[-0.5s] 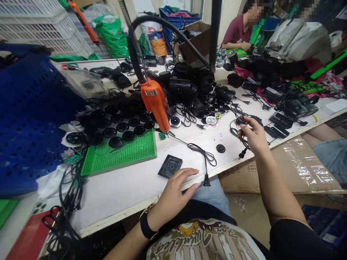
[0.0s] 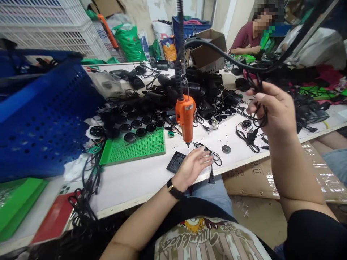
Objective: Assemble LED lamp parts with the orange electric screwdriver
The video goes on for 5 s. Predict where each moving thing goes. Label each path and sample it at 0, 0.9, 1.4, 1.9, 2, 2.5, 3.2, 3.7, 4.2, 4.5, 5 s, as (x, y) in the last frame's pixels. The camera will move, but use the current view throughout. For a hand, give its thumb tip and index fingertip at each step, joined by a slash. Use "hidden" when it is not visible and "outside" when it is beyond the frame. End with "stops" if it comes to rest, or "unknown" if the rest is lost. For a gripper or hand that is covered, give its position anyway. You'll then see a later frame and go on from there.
white LED module with circuit board and power cord: (214, 124) (168, 167) (167, 171) (173, 159) (175, 158) (180, 159) (180, 155) (173, 159) stops
round black lens disc: (226, 149) (226, 149) (226, 149) (226, 149) (226, 149) (226, 149) (220, 149) (192, 171) (182, 166) (180, 166) (179, 168)
left hand: (204, 147)/(205, 148) (170, 162)/(178, 156) (159, 162)/(179, 156) (183, 179)/(166, 155) (185, 177)/(165, 156) (175, 171)/(170, 150) (183, 170)/(183, 158) (190, 179)/(185, 166) (183, 173)/(178, 163) (184, 174)/(175, 160) (186, 174)/(179, 160)
right hand: (254, 96)/(251, 82) (213, 188)/(207, 186) (178, 177)/(173, 162) (188, 166)/(179, 150) (188, 164)/(179, 150) (189, 164)/(181, 151) (219, 151)/(226, 147) (198, 182)/(202, 185) (189, 166)/(191, 159) (183, 166)/(187, 161) (184, 164)/(187, 161)

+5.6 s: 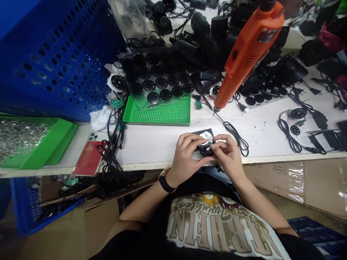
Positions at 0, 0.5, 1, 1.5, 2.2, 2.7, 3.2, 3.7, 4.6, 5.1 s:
orange electric screwdriver: (248, 54) (262, 55) (296, 137) (294, 138) (301, 136) (297, 135) (295, 136) (282, 117) (295, 119) (267, 106)
white LED module with circuit board and power cord: (206, 138) (204, 142) (203, 142) (211, 142) (203, 143) (204, 143) (207, 143) (210, 143) (201, 145) (203, 146)
round black lens disc: (207, 149) (206, 140) (206, 139) (213, 139) (206, 140) (206, 140) (209, 141) (213, 140) (203, 141) (206, 141)
left hand: (214, 157)/(208, 141) (213, 147)/(207, 133) (213, 145)/(208, 133) (216, 144)/(213, 131) (213, 146)/(208, 133) (213, 146)/(208, 133) (216, 145)/(212, 131) (220, 144)/(216, 137) (214, 146)/(208, 140) (208, 147)/(209, 137)
right hand: (212, 145)/(214, 141) (229, 93)/(243, 74) (261, 133)/(258, 119) (288, 133)/(284, 116) (282, 130)/(280, 116) (249, 133)/(251, 125) (253, 134)/(254, 123) (267, 114)/(257, 106) (262, 122)/(262, 109) (238, 108)/(239, 112)

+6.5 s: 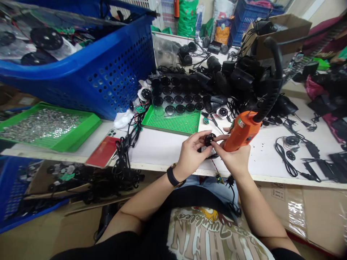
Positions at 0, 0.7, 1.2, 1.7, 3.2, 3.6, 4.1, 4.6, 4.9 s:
orange electric screwdriver: (242, 131) (242, 128) (236, 125) (238, 123) (256, 114) (274, 138) (269, 140) (267, 137) (267, 136)
round black lens disc: (210, 139) (212, 138) (207, 138) (210, 139) (203, 143) (211, 151) stops
left hand: (211, 147)/(212, 132) (209, 143)/(216, 132) (204, 143)/(212, 132) (208, 145)/(216, 132) (206, 151)/(205, 137) (221, 157)/(217, 144) (218, 158)/(213, 142) stops
right hand: (213, 142)/(217, 144) (216, 139)/(217, 142) (213, 141)/(214, 140) (216, 140)/(217, 140) (218, 132)/(220, 133) (239, 138)/(247, 132) (246, 134)/(250, 131) (237, 131)/(240, 126) (239, 132)/(239, 125)

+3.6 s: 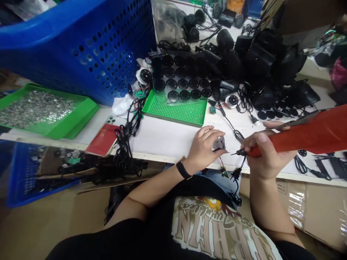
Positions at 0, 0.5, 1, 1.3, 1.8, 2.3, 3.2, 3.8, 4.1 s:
orange electric screwdriver: (304, 136) (298, 140) (296, 135) (295, 134) (275, 133) (261, 135) (267, 137) (278, 140) (279, 142)
left hand: (228, 151)/(226, 137) (225, 151)/(220, 134) (224, 151)/(220, 134) (224, 152)/(220, 134) (229, 149)/(224, 132) (229, 146)/(224, 130) (222, 150)/(221, 134) stops
right hand: (256, 133)/(266, 127) (267, 130)/(273, 126) (256, 125)/(260, 119) (259, 126)/(258, 118) (265, 123)/(266, 123) (266, 123)/(264, 123) (252, 125)/(259, 123) (247, 128)/(254, 124) (242, 130)/(252, 125)

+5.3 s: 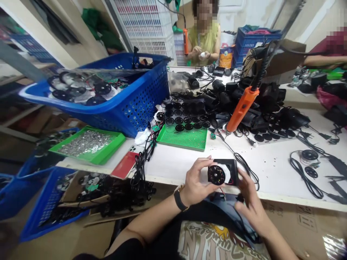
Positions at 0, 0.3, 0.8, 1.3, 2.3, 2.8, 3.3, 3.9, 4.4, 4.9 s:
white LED module with circuit board and power cord: (221, 174) (208, 157) (202, 158) (204, 162) (169, 117) (158, 104) stops
round black lens disc: (216, 175) (203, 155) (196, 156) (199, 161) (169, 117) (160, 104) stops
square black holder block: (227, 172) (218, 159) (219, 164) stops
black lamp housing: (220, 119) (220, 119) (220, 119) (220, 119) (220, 119) (220, 119) (259, 108) (252, 106) (238, 114) (238, 114)
left hand: (224, 187)/(212, 163) (210, 162)/(200, 149) (202, 158)/(197, 147) (202, 162)/(205, 154) (163, 110)/(166, 103) (201, 123)/(203, 114) unknown
right hand: (233, 202)/(236, 173) (232, 190)/(234, 173) (218, 173)/(224, 153) (210, 197)/(212, 174) (192, 208)/(184, 193) (250, 140)/(257, 131) (242, 115)/(244, 105) (249, 118)/(252, 104) (254, 152)/(256, 142) (282, 175)/(283, 165)

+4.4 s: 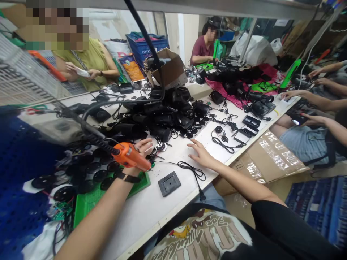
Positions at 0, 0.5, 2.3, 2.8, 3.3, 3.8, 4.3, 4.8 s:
rectangular black plastic device: hidden hidden hidden hidden hidden (189, 152) (204, 144) (211, 136)
right hand: (189, 155)/(186, 145) (211, 159)/(209, 151) unknown

